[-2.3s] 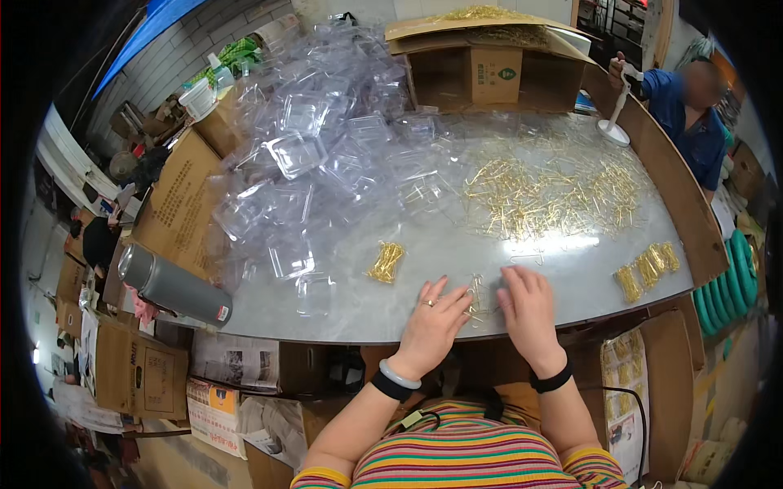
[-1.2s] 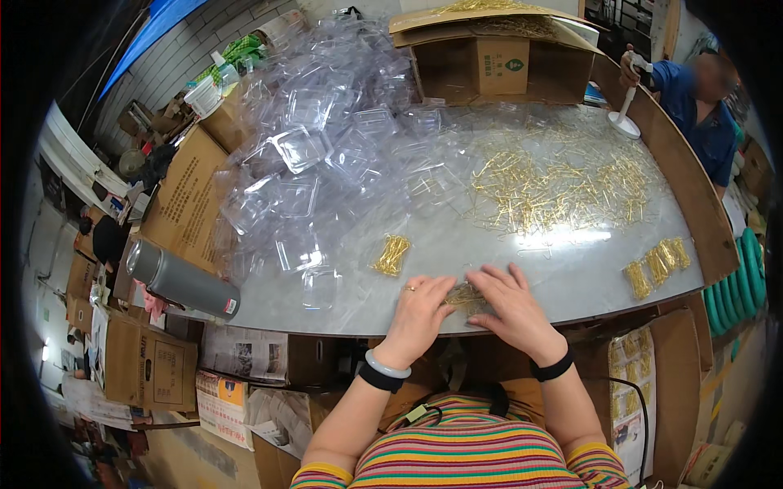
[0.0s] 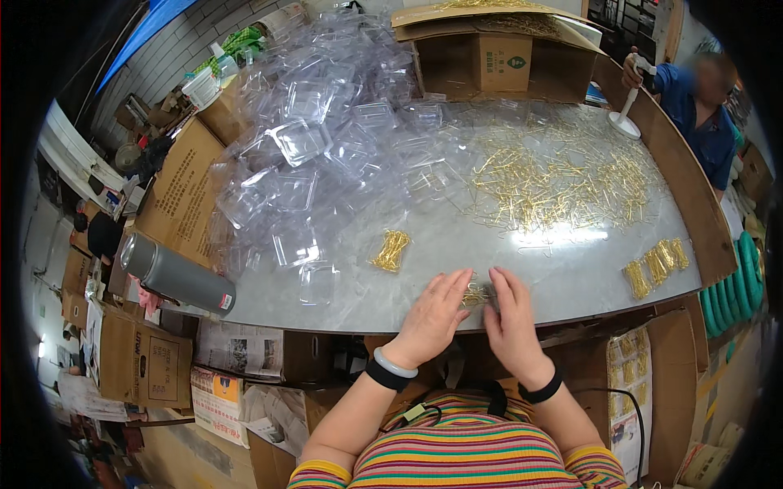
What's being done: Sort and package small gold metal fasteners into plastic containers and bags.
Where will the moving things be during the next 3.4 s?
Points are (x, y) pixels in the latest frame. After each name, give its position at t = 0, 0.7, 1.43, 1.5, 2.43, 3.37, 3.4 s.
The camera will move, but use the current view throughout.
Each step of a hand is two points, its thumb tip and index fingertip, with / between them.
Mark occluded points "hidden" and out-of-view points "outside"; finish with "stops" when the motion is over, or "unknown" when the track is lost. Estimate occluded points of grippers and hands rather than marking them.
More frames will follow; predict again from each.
clear plastic container of gold fasteners: (390, 249) (390, 249) (390, 249) (390, 249) (390, 249) (400, 275) (400, 280)
small bunch of gold fasteners: (475, 295) (471, 297) (464, 296) (464, 296) (453, 297) stops
left hand: (462, 313)/(467, 271) (459, 311)/(467, 275) (458, 310)/(464, 274) (457, 310)/(462, 272) (449, 311)/(451, 282) (378, 287)/(385, 292) (379, 294)/(386, 299)
right hand: (488, 312)/(490, 272) (497, 307)/(495, 272) (469, 336)/(479, 276) (469, 329)/(473, 271) (474, 312)/(460, 291) stops

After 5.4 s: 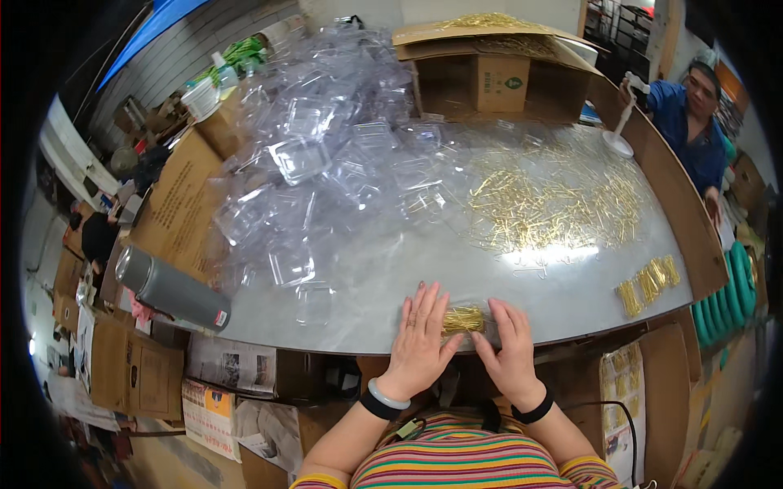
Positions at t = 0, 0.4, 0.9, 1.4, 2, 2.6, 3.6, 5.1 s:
left hand: (458, 333)/(447, 295) (455, 336)/(458, 302) (456, 338)/(456, 301) (455, 338)/(453, 302) (456, 340)/(461, 310) (457, 338)/(457, 302) (462, 338)/(447, 293) (452, 345)/(441, 290)
right hand: (480, 333)/(493, 300) (495, 318)/(494, 304) (495, 314)/(490, 303) (480, 316)/(473, 302) (467, 329)/(473, 296) (472, 324)/(477, 292) (461, 334)/(466, 300) (468, 338)/(469, 303)

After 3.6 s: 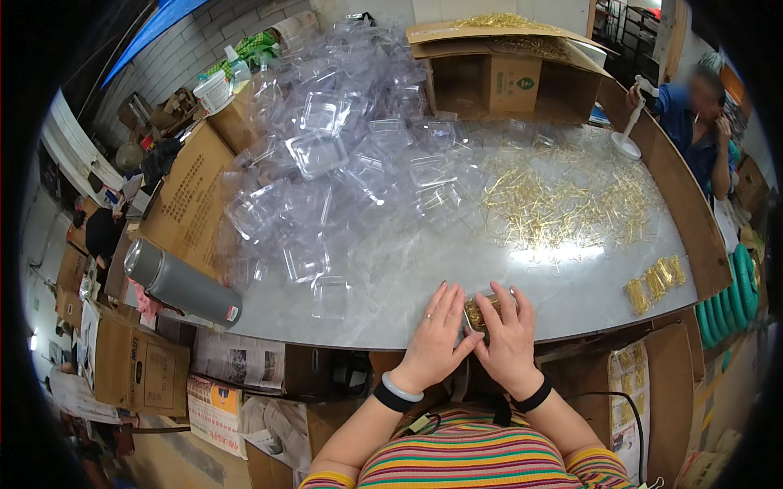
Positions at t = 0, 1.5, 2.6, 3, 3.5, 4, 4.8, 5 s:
clear plastic container of gold fasteners: (480, 312) (472, 313) (611, 306) (621, 289) (633, 289) stops
right hand: (476, 330)/(480, 296) (481, 334)/(484, 299) (597, 323)/(622, 308) (607, 304)/(631, 286) (565, 278)/(571, 251) (512, 250)/(496, 233) (517, 234)/(515, 211) (508, 277)/(511, 246)

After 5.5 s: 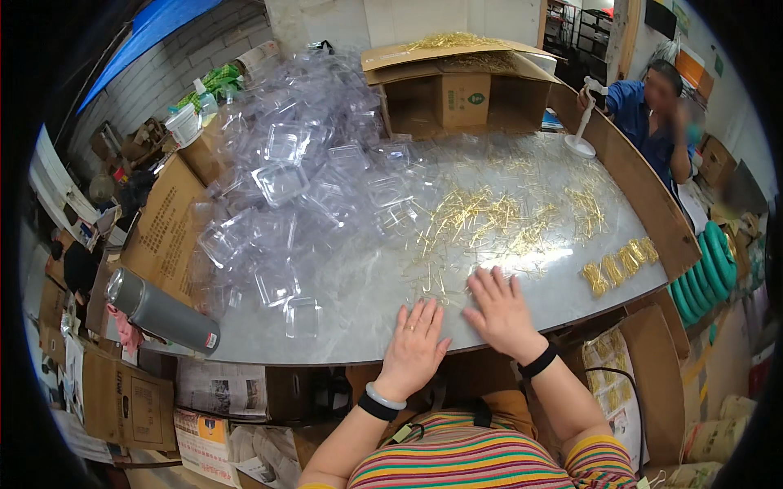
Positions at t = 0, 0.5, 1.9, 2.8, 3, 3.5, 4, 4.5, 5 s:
small bunch of gold fasteners: hidden (445, 293) (447, 302) (457, 311) (452, 314) (456, 312) (458, 315) (459, 309) (456, 307)
left hand: (447, 341)/(440, 308) (444, 341)/(435, 308) (451, 324)/(444, 300) (437, 333)/(450, 310) (450, 334)/(451, 307) stops
right hand: (464, 315)/(469, 282) (454, 319)/(457, 291) (494, 288)/(477, 273) (461, 264)/(456, 253) (447, 282)/(438, 272) (476, 252)/(466, 240) (463, 269)/(450, 264) (487, 313)/(482, 296) (483, 311)/(472, 292)

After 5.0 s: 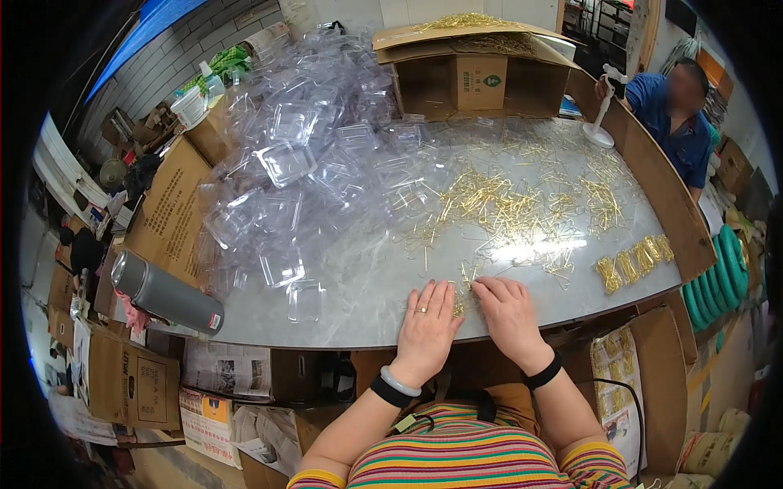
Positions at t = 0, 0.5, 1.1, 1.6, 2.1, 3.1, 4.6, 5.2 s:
small bunch of gold fasteners: (465, 295) (465, 299) (463, 296) (460, 307) (465, 299) (463, 297) (445, 309) (453, 312)
left hand: (457, 320)/(451, 288) (457, 321)/(456, 290) (456, 319)/(456, 293) (451, 319)/(454, 294) (452, 320)/(454, 292) (452, 317)/(450, 292) (432, 327)/(428, 289) (449, 327)/(451, 292)
right hand: (493, 301)/(482, 280) (489, 292)/(483, 281) (501, 292)/(501, 267) (481, 304)/(465, 278) (512, 283)/(508, 265) (495, 318)/(492, 285) (455, 323)/(451, 288) (457, 331)/(457, 282)

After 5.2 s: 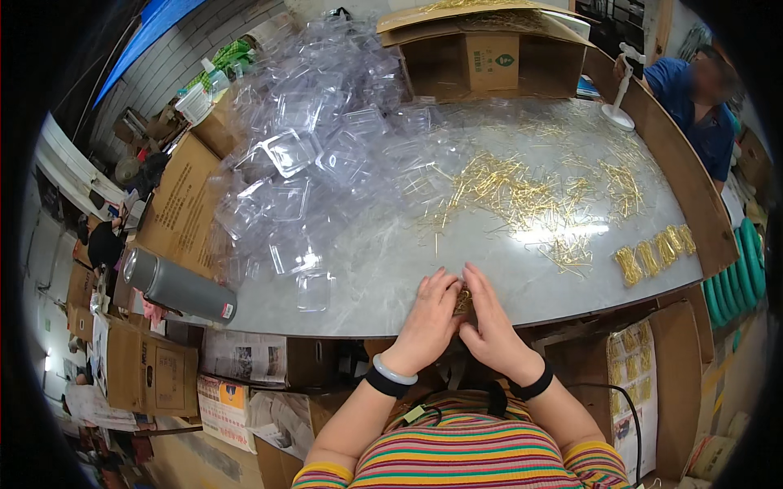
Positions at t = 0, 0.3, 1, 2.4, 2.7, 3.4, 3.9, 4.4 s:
small bunch of gold fasteners: (462, 302) (468, 298) (463, 299) (441, 304) (445, 302) (456, 304) (465, 298) (459, 299)
left hand: (460, 316)/(461, 280) (454, 314)/(461, 286) (450, 313)/(454, 287) (435, 320)/(430, 290) (440, 317)/(433, 286) (447, 316)/(454, 283) (446, 317)/(453, 284) (448, 313)/(438, 270)
right hand: (466, 321)/(466, 271) (488, 307)/(477, 275) (474, 319)/(475, 272) (466, 308)/(455, 290) (467, 306)/(456, 287) (468, 315)/(460, 277) (482, 304)/(469, 263) (465, 311)/(450, 284)

